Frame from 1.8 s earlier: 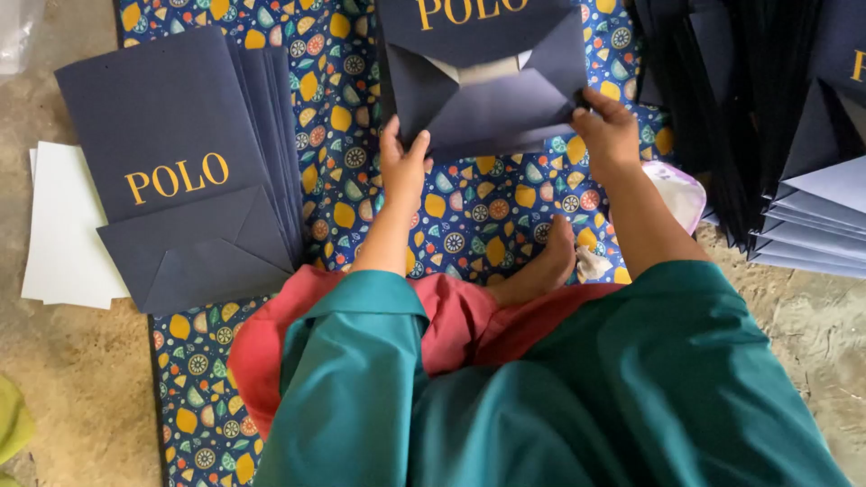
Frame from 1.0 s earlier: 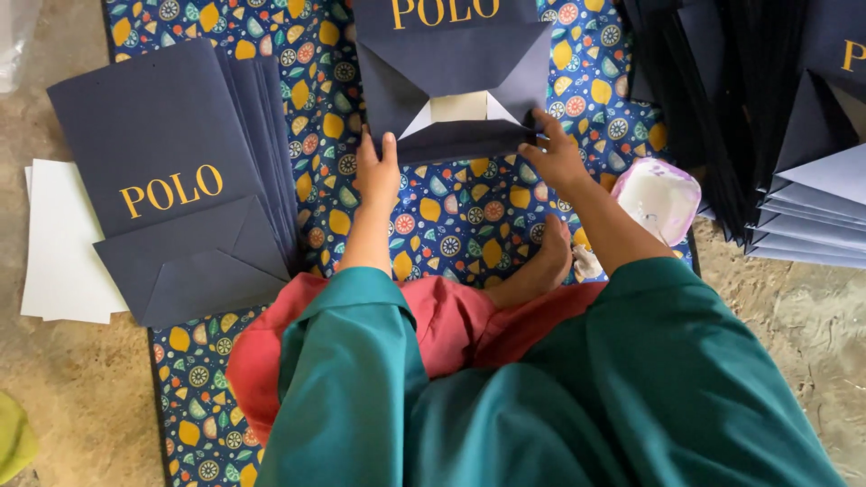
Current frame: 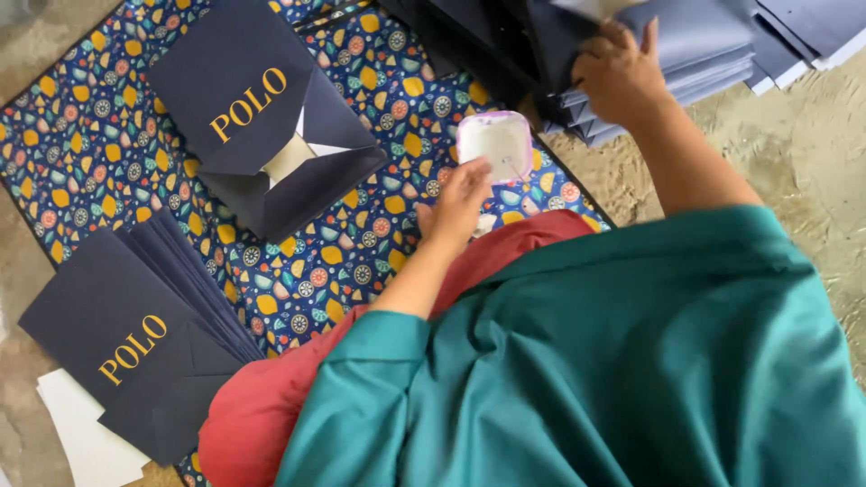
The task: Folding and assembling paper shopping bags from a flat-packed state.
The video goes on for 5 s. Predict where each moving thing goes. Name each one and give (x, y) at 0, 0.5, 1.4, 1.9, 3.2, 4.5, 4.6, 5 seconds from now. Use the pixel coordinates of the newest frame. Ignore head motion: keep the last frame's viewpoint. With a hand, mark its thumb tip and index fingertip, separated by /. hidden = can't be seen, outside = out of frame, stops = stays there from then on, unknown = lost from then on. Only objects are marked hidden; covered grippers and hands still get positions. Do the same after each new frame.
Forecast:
navy POLO paper bag: (643, 24) (555, 77) (296, 183) (293, 204) (311, 225) (349, 212) (351, 209) (327, 211)
left hand: (483, 170)/(495, 167) (514, 157)/(501, 135) (270, 303)/(203, 272) (294, 301)/(221, 294) (296, 271)/(288, 275) (315, 273)/(291, 273) (321, 267)/(303, 268) (311, 272)/(307, 272)
right hand: (580, 84)/(576, 74) (583, 143)/(569, 111) (418, 169)/(415, 153) (389, 190)/(407, 137) (377, 264)/(344, 240) (399, 269)/(377, 249) (391, 273)/(394, 254) (387, 299)/(406, 280)

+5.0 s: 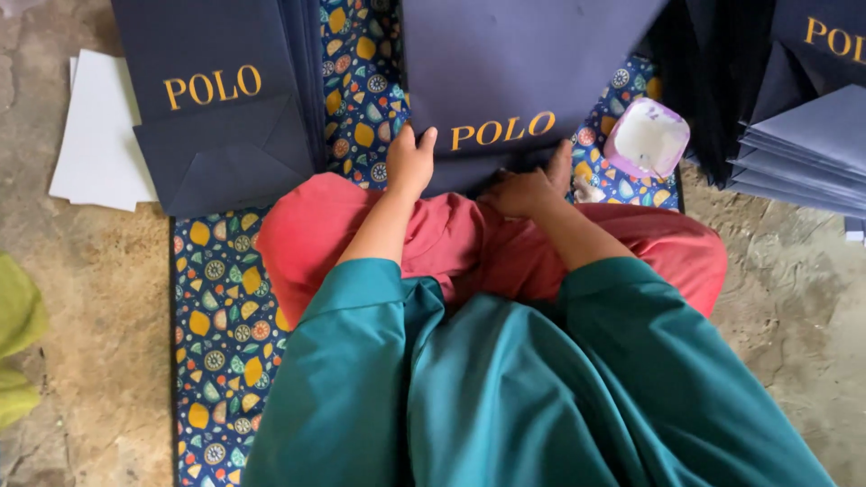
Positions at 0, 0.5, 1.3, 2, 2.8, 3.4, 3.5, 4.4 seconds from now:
navy POLO paper bag: (507, 78) (502, 74) (491, 92) (538, 84) (579, 64) (603, 61) (603, 62) (565, 82)
left hand: (433, 127)/(419, 128) (430, 135)/(422, 124) (402, 128)/(428, 122) (412, 155)/(419, 140) (431, 150)/(435, 154) (452, 165)/(456, 141) (449, 166)/(456, 141) (440, 152)/(424, 116)
right hand: (480, 196)/(494, 194) (485, 55)/outside (462, 86)/(477, 65) (520, 71)/(556, 70) outside/(661, 1) outside outside (567, 94)/(648, 72)

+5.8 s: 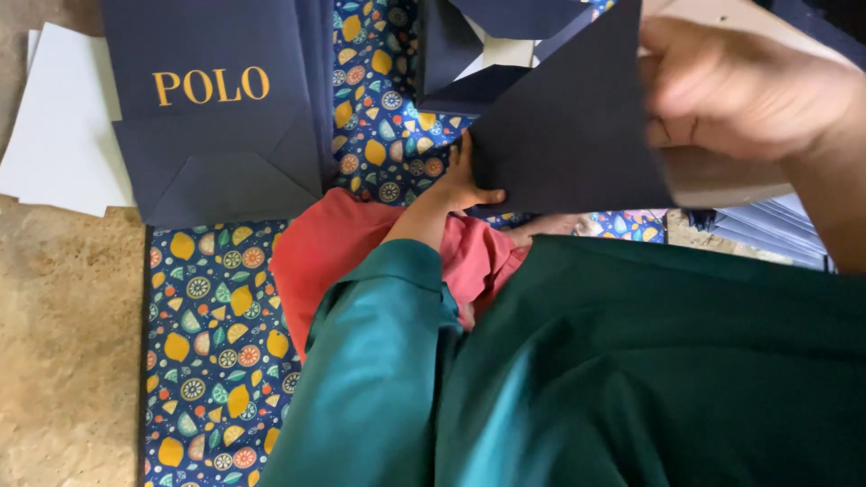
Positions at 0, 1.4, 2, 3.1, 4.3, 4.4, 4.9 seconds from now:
navy POLO paper bag: (595, 129) hidden (642, 158) (554, 155) (515, 148) (501, 138) (496, 152)
left hand: (503, 199)/(460, 130) (570, 193)/(566, 167) (712, 201)/(681, 181) (671, 127)/(645, 118) (591, 90)/(537, 92) (594, 70)/(558, 69) (571, 83)/(555, 77)

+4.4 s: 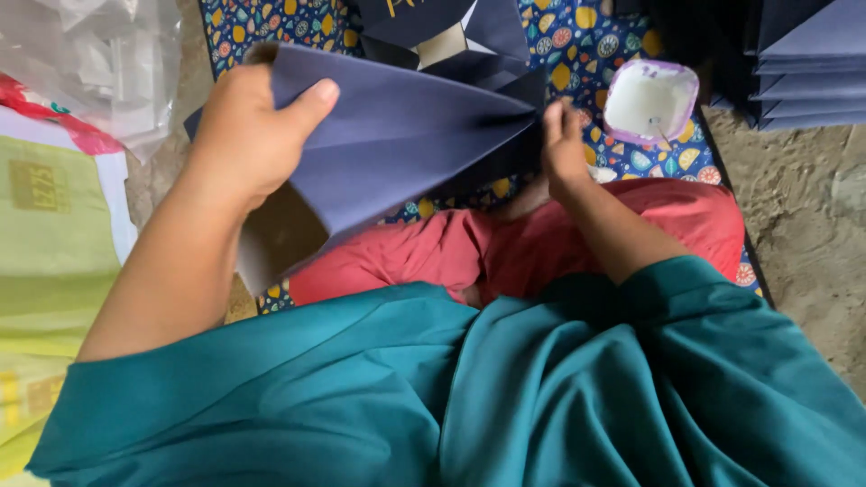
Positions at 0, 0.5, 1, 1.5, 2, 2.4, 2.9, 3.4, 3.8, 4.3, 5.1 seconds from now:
navy POLO paper bag: (386, 146) (367, 163) (356, 163) (376, 138) (392, 105) (430, 127) (367, 137) (379, 141) (378, 98) (401, 131) (516, 55)
left hand: (330, 91)/(330, 95) (289, 118)/(299, 112) (270, 94)/(278, 90) (290, 56)/(289, 61) (364, 36)/(369, 23) (386, 230)/(399, 33) (400, 109)/(356, 113) (346, 158)/(396, 86) (396, 123)/(522, 117) (455, 242)/(447, 241) (401, 138)/(438, 134)
right hand: (548, 108)/(550, 99) (548, 98)/(511, 109) (512, 138)/(509, 127) (514, 138)/(524, 139) (527, 144)/(516, 120) (537, 164)/(526, 139) (525, 177)/(528, 161) (536, 161)/(549, 153) (526, 144)/(536, 133) (536, 52)/(567, 25) outside

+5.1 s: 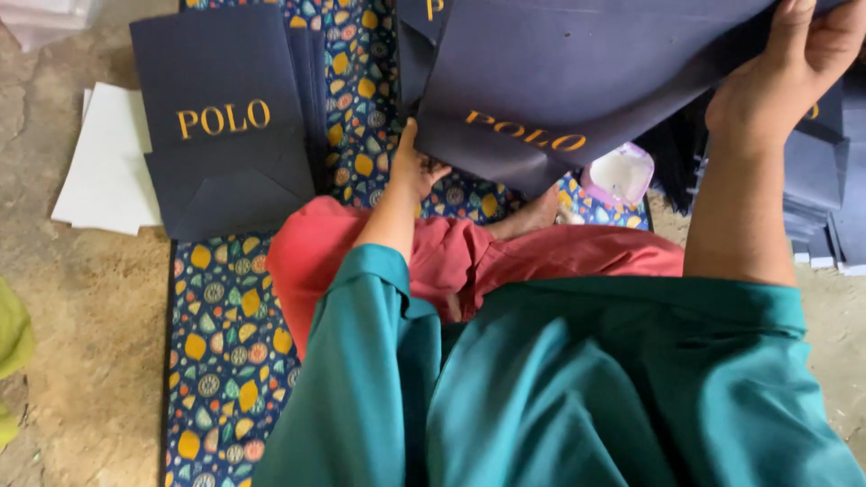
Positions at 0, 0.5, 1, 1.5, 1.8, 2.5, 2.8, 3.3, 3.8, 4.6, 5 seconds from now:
navy POLO paper bag: (568, 81) (531, 104) (566, 99) (545, 89) (558, 95) (575, 66) (561, 93) (500, 96) (503, 106) (527, 102) (511, 102)
left hand: (409, 122)/(433, 133) (424, 184)/(430, 154) (414, 191)/(422, 185) (431, 182)/(418, 151) (422, 182)/(418, 153) (483, 240)/(552, 78) (465, 102)/(472, 58) (403, 184)/(430, 65) (393, 129)/(419, 126) (439, 134)/(428, 128) (432, 110)/(393, 125)
right hand: outside (701, 26)/(708, 27) (739, 91)/(835, 88) (567, 136)/(585, 118) (638, 96)/(644, 101) (541, 201)/(538, 178) (556, 216)/(562, 195) (569, 134)/(576, 127) (570, 136)/(568, 135) (653, 127)/(641, 112) (639, 110)/(655, 110)

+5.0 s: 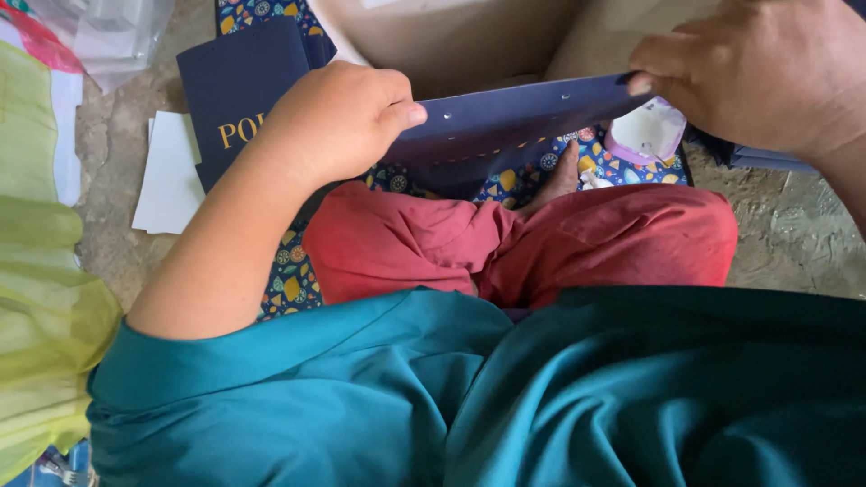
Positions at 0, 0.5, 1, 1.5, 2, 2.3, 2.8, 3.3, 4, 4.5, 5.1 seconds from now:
navy POLO paper bag: (494, 88) (496, 94) (491, 89) (513, 86) (508, 82) (512, 83) (513, 86) (519, 87) (532, 88) (519, 88) (484, 84)
left hand: (416, 106)/(384, 126) (383, 119)/(355, 135) (361, 102)/(359, 106) (356, 159)/(329, 138) (343, 72)/(335, 68) (352, 78)/(376, 67) (409, 144)/(385, 101) (497, 191)/(509, 64) (455, 151)/(510, 125) (498, 167)/(499, 159) (487, 169)/(501, 170)
right hand: (634, 75)/(653, 72) (664, 109)/(714, 80) (651, 58)/(662, 57) (712, 111)/(709, 89) (716, 52)/(725, 14) (726, 42)/(666, 59) (644, 165)/(661, 73) (628, 172)/(648, 98) (714, 103)/(693, 94) (624, 203)/(631, 128) (686, 123)/(676, 57)

